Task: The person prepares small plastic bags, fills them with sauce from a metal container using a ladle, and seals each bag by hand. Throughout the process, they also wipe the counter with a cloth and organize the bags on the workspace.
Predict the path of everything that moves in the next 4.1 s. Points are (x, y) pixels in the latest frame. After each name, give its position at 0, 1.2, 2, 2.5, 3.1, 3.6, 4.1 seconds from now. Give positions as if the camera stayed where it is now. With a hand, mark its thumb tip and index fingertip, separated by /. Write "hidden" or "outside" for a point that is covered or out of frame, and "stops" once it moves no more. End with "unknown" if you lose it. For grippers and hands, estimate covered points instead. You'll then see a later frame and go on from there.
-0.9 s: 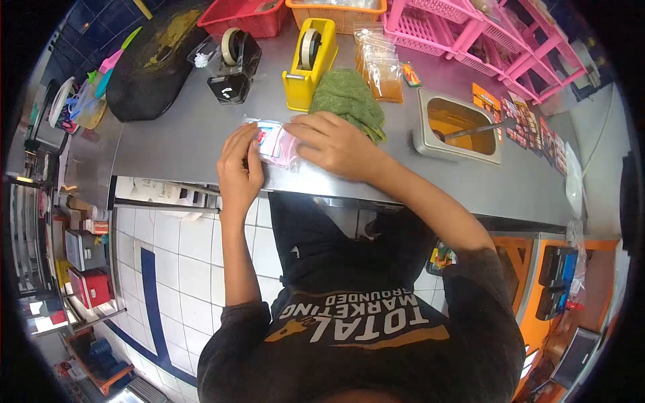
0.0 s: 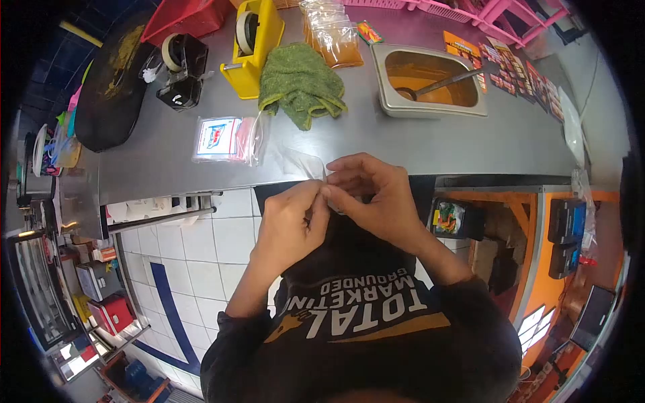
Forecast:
small clear plastic zip bag: (305, 166) hidden (415, 199) (410, 176) (414, 211) (407, 202) (421, 178)
left hand: (324, 196)/(322, 194) (370, 185)/(354, 197) (411, 205)/(415, 188) (382, 175)/(391, 162) (390, 194)/(394, 203) (397, 182)/(377, 201) (397, 171)/(400, 181)
right hand: (329, 188)/(331, 181) (378, 198)/(384, 198) (419, 220)/(429, 215) (428, 187)/(439, 189) (440, 199)/(438, 194) (425, 216)/(447, 215) (417, 154)/(438, 158)

